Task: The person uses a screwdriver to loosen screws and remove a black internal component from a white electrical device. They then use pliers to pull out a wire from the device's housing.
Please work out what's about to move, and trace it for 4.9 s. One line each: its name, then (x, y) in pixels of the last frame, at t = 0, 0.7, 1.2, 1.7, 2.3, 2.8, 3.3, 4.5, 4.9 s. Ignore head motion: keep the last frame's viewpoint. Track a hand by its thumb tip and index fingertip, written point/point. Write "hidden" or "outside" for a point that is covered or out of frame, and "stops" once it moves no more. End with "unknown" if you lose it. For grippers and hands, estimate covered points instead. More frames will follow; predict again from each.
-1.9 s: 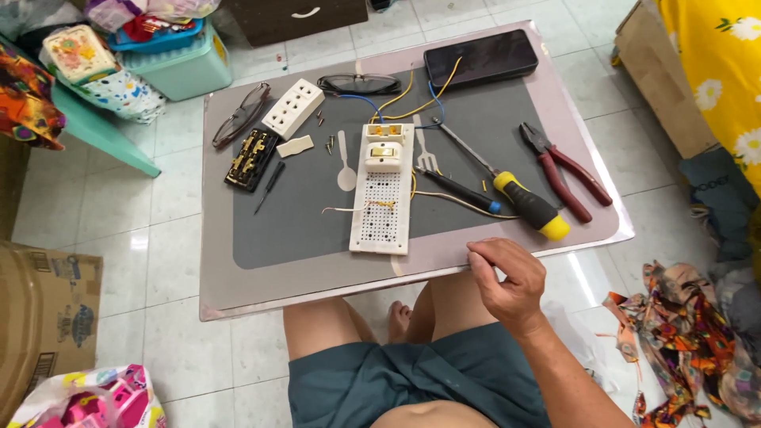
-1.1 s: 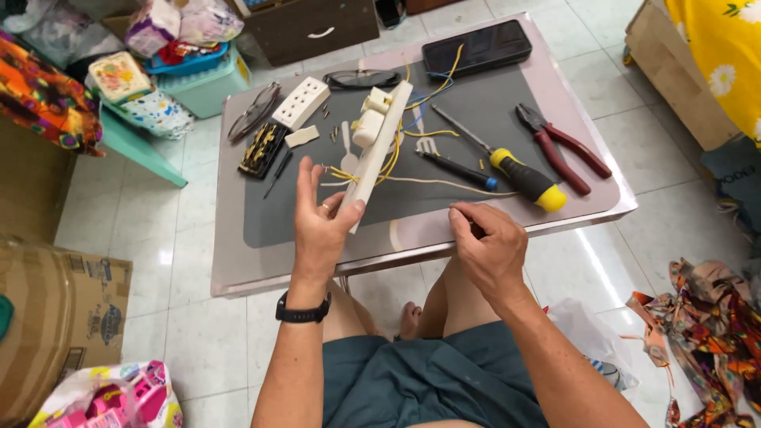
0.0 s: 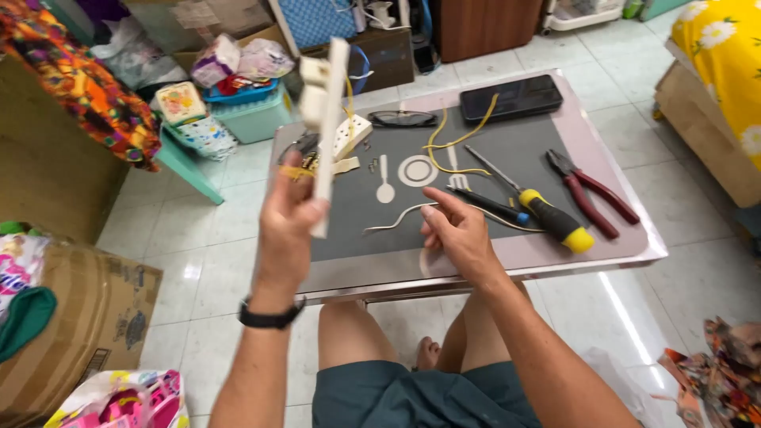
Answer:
white perforated board with switch and wires: (326, 136) (416, 199) (407, 193) (413, 213) (411, 219) (414, 219) (407, 219) stops
black screwdriver with blue cap: (491, 207) (491, 207) (491, 207) (491, 207) (491, 207) (491, 207) (474, 164) hidden (397, 166)
left hand: (327, 207)/(299, 157) (429, 262)/(386, 201) (390, 245)/(365, 198) (424, 263)/(390, 215) (420, 246)/(386, 220) (411, 210)/(406, 181) (408, 209)/(397, 185) stops
right hand: (429, 208)/(428, 189) (436, 217)/(438, 182) (453, 203)/(445, 187) (470, 241)/(468, 219) (544, 234)/(565, 204) (506, 211)/(499, 195) (466, 153)/(469, 148) (374, 140)/(381, 140) (377, 141)/(382, 135)

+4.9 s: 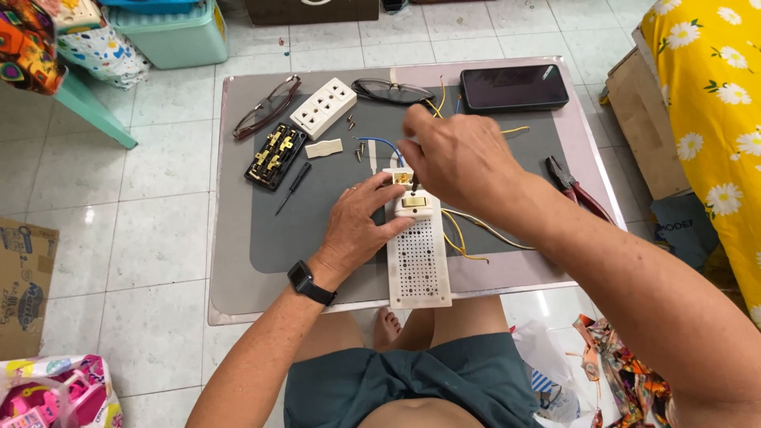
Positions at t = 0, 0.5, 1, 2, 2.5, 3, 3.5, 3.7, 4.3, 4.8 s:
right hand: (405, 152)/(409, 142) (398, 158)/(402, 148) (402, 155)/(416, 143) (405, 164)/(400, 148) (403, 164)/(398, 153) (413, 158)/(413, 141) (404, 161)/(416, 157) (415, 169)/(408, 154) (404, 155)/(412, 152) (407, 169)/(401, 154)

